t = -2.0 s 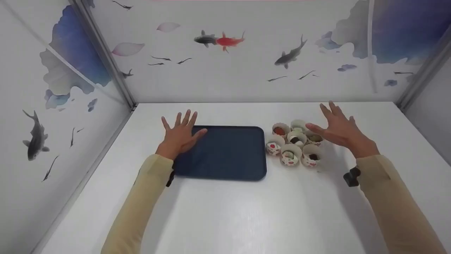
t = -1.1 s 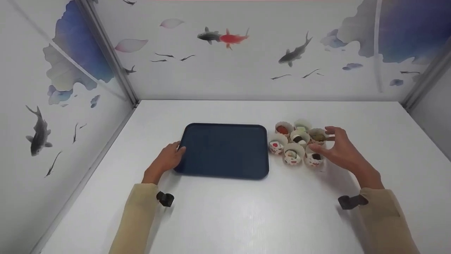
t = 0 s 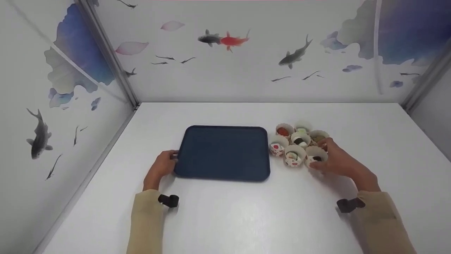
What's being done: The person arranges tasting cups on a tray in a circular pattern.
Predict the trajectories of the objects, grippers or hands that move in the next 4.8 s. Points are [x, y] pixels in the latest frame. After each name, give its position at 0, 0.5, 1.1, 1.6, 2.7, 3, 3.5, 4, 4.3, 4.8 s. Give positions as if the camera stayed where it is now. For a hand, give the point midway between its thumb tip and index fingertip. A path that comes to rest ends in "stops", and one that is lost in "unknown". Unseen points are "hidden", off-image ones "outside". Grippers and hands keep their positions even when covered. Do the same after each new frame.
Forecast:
paper cup with dark green food: [316, 157] [321, 152] [313, 145] [297, 143] [259, 132] [249, 133] [238, 136] [232, 131] [229, 131] [225, 131]
right hand: [315, 155] [320, 151] [312, 145] [296, 142] [261, 133] [251, 134] [240, 135] [235, 130] [232, 130] [229, 131]

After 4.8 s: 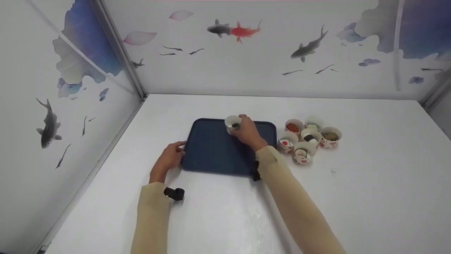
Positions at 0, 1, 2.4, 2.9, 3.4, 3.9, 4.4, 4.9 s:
paper cup with yellow-brown food: [330, 137] [330, 137] [330, 137] [330, 137] [331, 137] [333, 136] [336, 127] [323, 125]
right hand: [237, 125] [249, 121] [329, 117] [329, 129] [328, 134] [330, 134] [333, 125] [323, 124]

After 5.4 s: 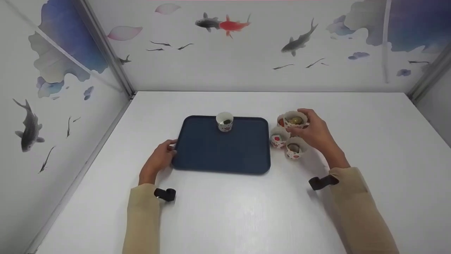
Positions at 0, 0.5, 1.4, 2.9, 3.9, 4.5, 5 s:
paper cup with yellow-brown food: [295, 121] [276, 119] [245, 125] [238, 130] stops
right hand: [297, 120] [277, 119] [246, 124] [248, 122] [283, 135] [299, 145] [303, 149]

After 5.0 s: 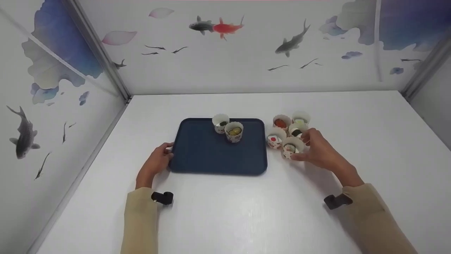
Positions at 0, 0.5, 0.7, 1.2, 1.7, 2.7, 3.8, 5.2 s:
paper cup with white and green food: [292, 148] [292, 148] [293, 148] [292, 145] [282, 142] [247, 144] [231, 147] [230, 146]
right hand: [299, 149] [295, 149] [296, 148] [294, 147] [284, 143] [250, 145] [236, 147] [271, 130]

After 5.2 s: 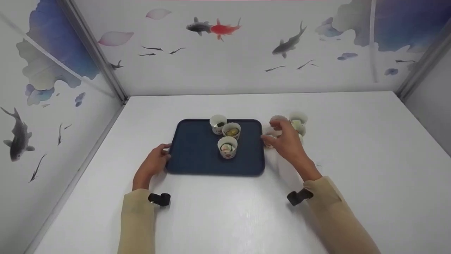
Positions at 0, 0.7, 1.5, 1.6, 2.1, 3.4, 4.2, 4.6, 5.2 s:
paper cup with red-dotted white food: [270, 137] [272, 137] [272, 137] [272, 137] [272, 138] [249, 140] [212, 148] [208, 150] [209, 153]
right hand: [269, 130] [277, 137] [275, 136] [276, 136] [276, 138] [250, 139] [215, 148] [211, 151] [211, 152]

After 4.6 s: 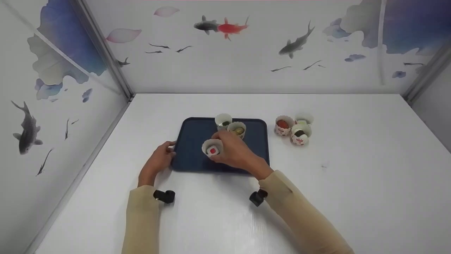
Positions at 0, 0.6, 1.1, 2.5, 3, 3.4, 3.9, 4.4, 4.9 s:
right hand: [216, 149] [216, 151] [221, 148] [284, 125] [301, 125] [305, 129] stops

